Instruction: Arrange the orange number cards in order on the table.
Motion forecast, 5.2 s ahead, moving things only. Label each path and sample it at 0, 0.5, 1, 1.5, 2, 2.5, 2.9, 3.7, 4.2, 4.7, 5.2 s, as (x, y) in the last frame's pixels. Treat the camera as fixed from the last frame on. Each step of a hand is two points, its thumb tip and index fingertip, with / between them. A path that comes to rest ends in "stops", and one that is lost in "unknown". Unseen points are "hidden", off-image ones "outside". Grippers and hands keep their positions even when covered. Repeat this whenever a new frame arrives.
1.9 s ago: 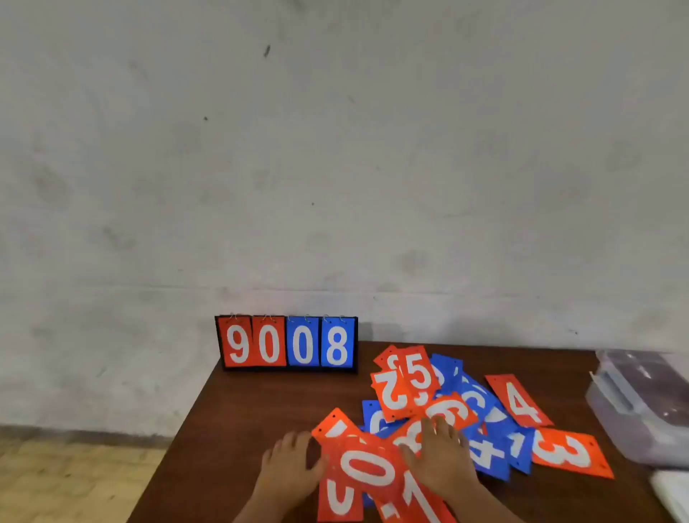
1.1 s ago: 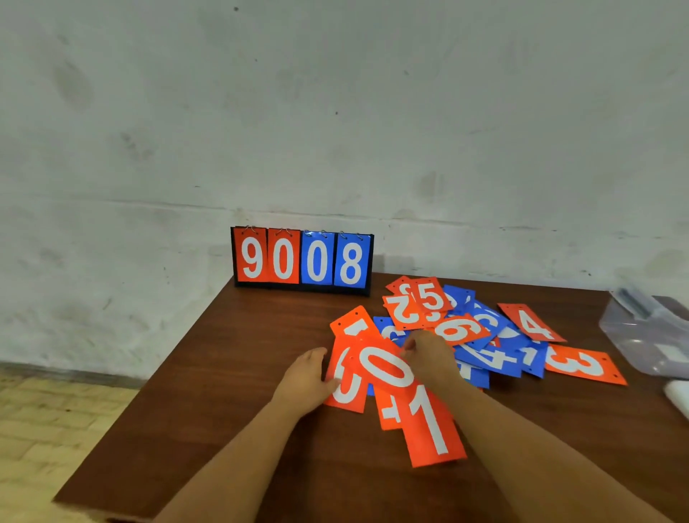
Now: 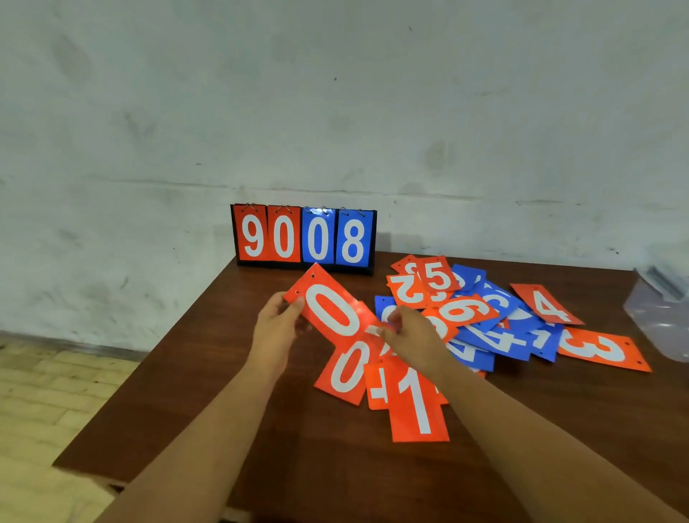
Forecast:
orange 0 card: (332, 308) (289, 367) (274, 361) (258, 318) (226, 357) (197, 387) stops
orange 0 card: (349, 368) (352, 360) (312, 351) (260, 365) (230, 360) stops
orange 1 card: (413, 400) (413, 400) (413, 400) (413, 400) (413, 400) (413, 400) (425, 397) (335, 355) (308, 378) (294, 357) (309, 371)
orange 4 card: (377, 387) (377, 387) (377, 387) (377, 387) (377, 387) (377, 387) (377, 387) (396, 377) (400, 356) (329, 367) (377, 419)
left hand: (304, 296)/(303, 292) (268, 336)/(271, 334) (258, 338)/(259, 333) (242, 345)/(240, 338) (218, 348)/(213, 330) (305, 338)/(304, 332) (384, 371)/(364, 341) (320, 353)/(318, 338) (292, 373)/(296, 359) (319, 370)/(309, 358) (310, 405)/(311, 374)
right hand: (379, 324)/(387, 316) (370, 336)/(373, 319) (324, 306)/(329, 298) (282, 343)/(295, 330) (252, 352)/(259, 346) (358, 349)/(370, 333) (411, 385)/(438, 354) (399, 384)/(424, 344) (410, 348)/(417, 332) (360, 351)/(378, 331) (391, 409)/(403, 387)

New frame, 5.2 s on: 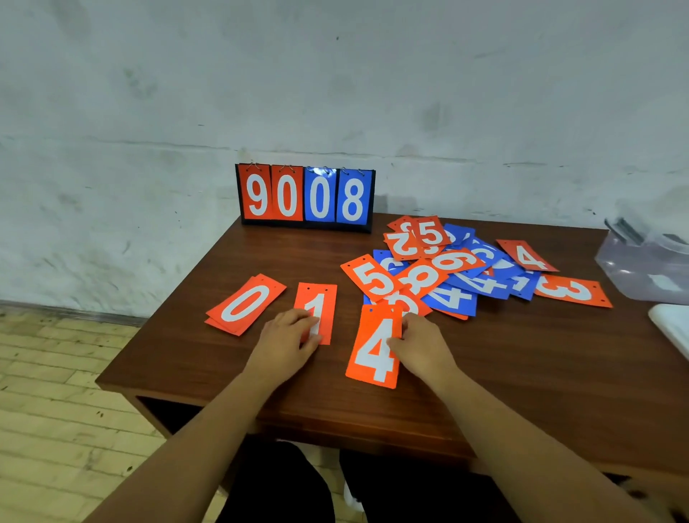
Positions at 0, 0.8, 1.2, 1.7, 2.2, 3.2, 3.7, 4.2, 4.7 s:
orange 1 card: (314, 311) (297, 311) stops
orange 4 card: (376, 346) (390, 350) (390, 350) (390, 350) (390, 350) (397, 345) (391, 352) stops
orange 5 card: (371, 278) (374, 277) (377, 280) (374, 279) (366, 259) (434, 358) (448, 350) (445, 347) (444, 358)
orange 8 card: (403, 305) (399, 303) (412, 299) (433, 263) (425, 256) (456, 341) (558, 352) (556, 349) (563, 353)
blue 4 card: (452, 299) (452, 299) (452, 299) (452, 299) (452, 299) (452, 299) (452, 299) (452, 299) (461, 288)
left hand: (318, 335)/(317, 311) (366, 287)/(363, 273) (377, 292)/(371, 281) (374, 286)/(352, 264) (361, 263)/(352, 255) (411, 359)/(413, 336) (448, 367)/(465, 354) (457, 348)/(457, 330) (426, 288)/(406, 265)
right hand: (389, 335)/(399, 320) (400, 302)/(423, 291) (421, 294)/(435, 287) (452, 269)/(462, 267) (434, 270)/(444, 268) (477, 348)/(483, 343) (585, 359)/(598, 339) (570, 342)/(576, 328) (464, 292)/(484, 281)

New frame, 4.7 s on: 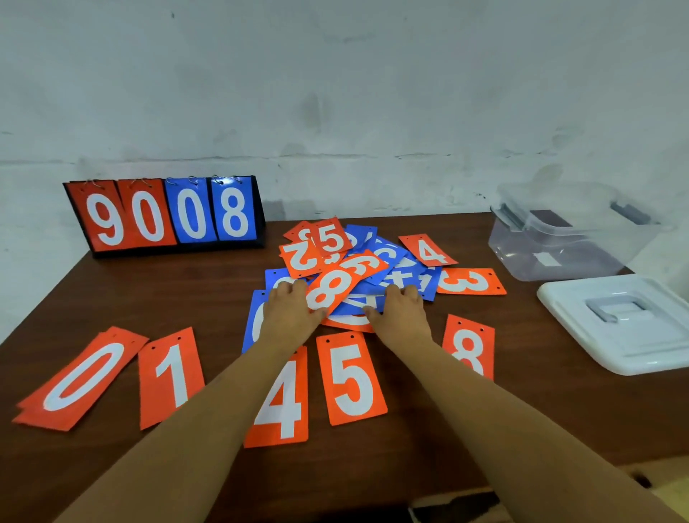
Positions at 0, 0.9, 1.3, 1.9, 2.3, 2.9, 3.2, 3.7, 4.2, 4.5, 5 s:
orange 8 card: (329, 289) (313, 289) (338, 283) (323, 299) (279, 314) (183, 375) (157, 404) (202, 366) (285, 421) (407, 372) (480, 361)
blue 4 card: (364, 301) (404, 286) (379, 309) (341, 367) (267, 378) (71, 483) (80, 480) (46, 484) stops
left hand: (326, 308)/(303, 283) (297, 297)/(293, 282) (353, 327)/(331, 303) (299, 336)/(301, 332) (241, 365)/(236, 352) (20, 479)/(19, 453) (55, 476)/(57, 453) (146, 405)/(140, 397) (247, 348)/(258, 344) (348, 353)/(347, 344) (459, 412)/(460, 381)
right hand: (366, 306)/(387, 289) (431, 280)/(437, 276) (394, 320)/(421, 294) (340, 340)/(345, 335) (267, 358)/(277, 356) (192, 372)/(200, 370) (171, 390)/(186, 379) (194, 392)/(208, 377) (290, 376)/(297, 364) (423, 348)/(434, 340) (498, 348)/(507, 349)

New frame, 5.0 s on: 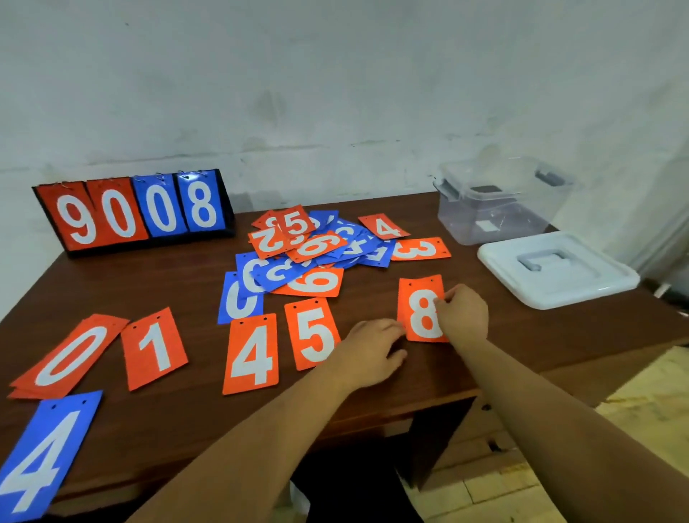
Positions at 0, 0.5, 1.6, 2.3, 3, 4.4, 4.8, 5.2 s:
orange 9 card: (313, 281) (313, 281) (331, 251) (238, 264) (251, 266) (297, 295) (326, 286) (366, 333)
orange 6 card: (317, 246) (317, 246) hidden (310, 244) (305, 233) (367, 318) stops
left hand: (404, 348)/(406, 325) (354, 298)/(354, 286) (291, 241)/(284, 246) (229, 264)/(223, 262) (239, 271)/(236, 267) (284, 304)/(277, 294) (321, 299)/(314, 293) (342, 282)/(338, 267)
right hand: (438, 298)/(447, 298) (400, 270)/(409, 268) (350, 254)/(362, 249) (303, 260)/(314, 236) (317, 237)/(315, 233) (378, 311)/(388, 306) (363, 280)/(363, 292) (391, 319)/(393, 320)

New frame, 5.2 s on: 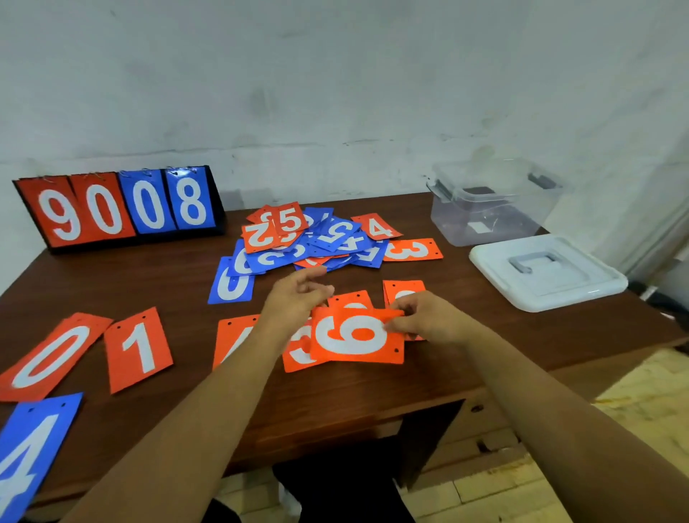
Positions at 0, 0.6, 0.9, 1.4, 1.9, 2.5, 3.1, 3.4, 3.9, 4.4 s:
orange 9 card: (356, 335) (409, 287) (466, 292) (466, 295) stops
blue 4 card: hidden hidden hidden hidden (352, 240) (344, 245) (328, 251) (324, 245) (286, 248) (281, 256)
blue 5 card: (334, 233) (334, 233) (334, 233) (334, 233) (334, 233) (334, 233) (334, 233) (334, 233) (335, 231) (324, 244)
left hand: (333, 283)/(328, 268) (397, 288)/(393, 287) (415, 325)/(416, 299) (431, 323)/(425, 302) (331, 264)/(326, 253) (319, 266)/(309, 248) (311, 274)/(307, 258) (308, 250)/(289, 233) (272, 248)/(266, 242) (264, 250)/(258, 248)
right hand: (381, 321)/(383, 322) (416, 287)/(416, 283) (480, 288)/(488, 279) (480, 295)/(489, 281) (383, 256)/(392, 244) (355, 257)/(355, 251) (345, 264)/(343, 243) (350, 248)/(350, 239) (332, 242)/(339, 230) (325, 248)/(328, 239)

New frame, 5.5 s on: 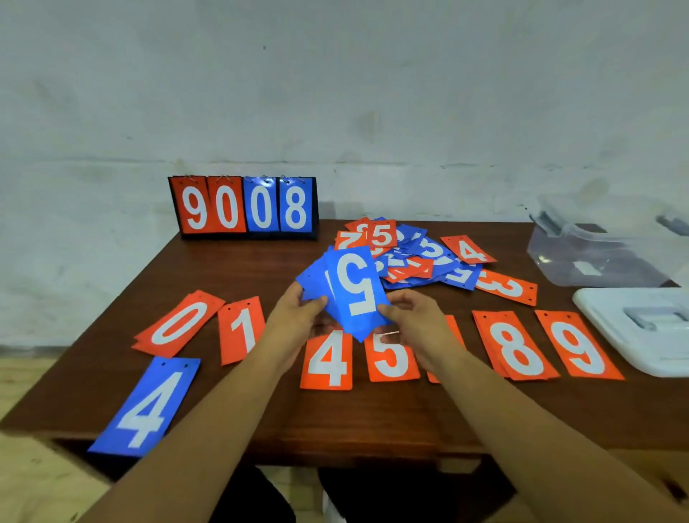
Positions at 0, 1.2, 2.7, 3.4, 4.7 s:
orange 1 card: (242, 329) (242, 329) (264, 317) (264, 310) (264, 310)
orange 4 card: (327, 359) (327, 359) (327, 359) (322, 334) (318, 333)
blue 4 card: (318, 284) (227, 353) (153, 388) stops
blue 5 card: (356, 289) (288, 350) (311, 393) (348, 395) (348, 422)
left hand: (328, 297)/(325, 278) (195, 352)/(205, 346) (247, 346)/(257, 333) (309, 352)/(322, 337) (326, 285)/(308, 274)
right hand: (377, 306)/(380, 299) (288, 344)/(305, 326) (303, 380)/(305, 355) (343, 384)/(345, 350) (348, 285)/(352, 265)

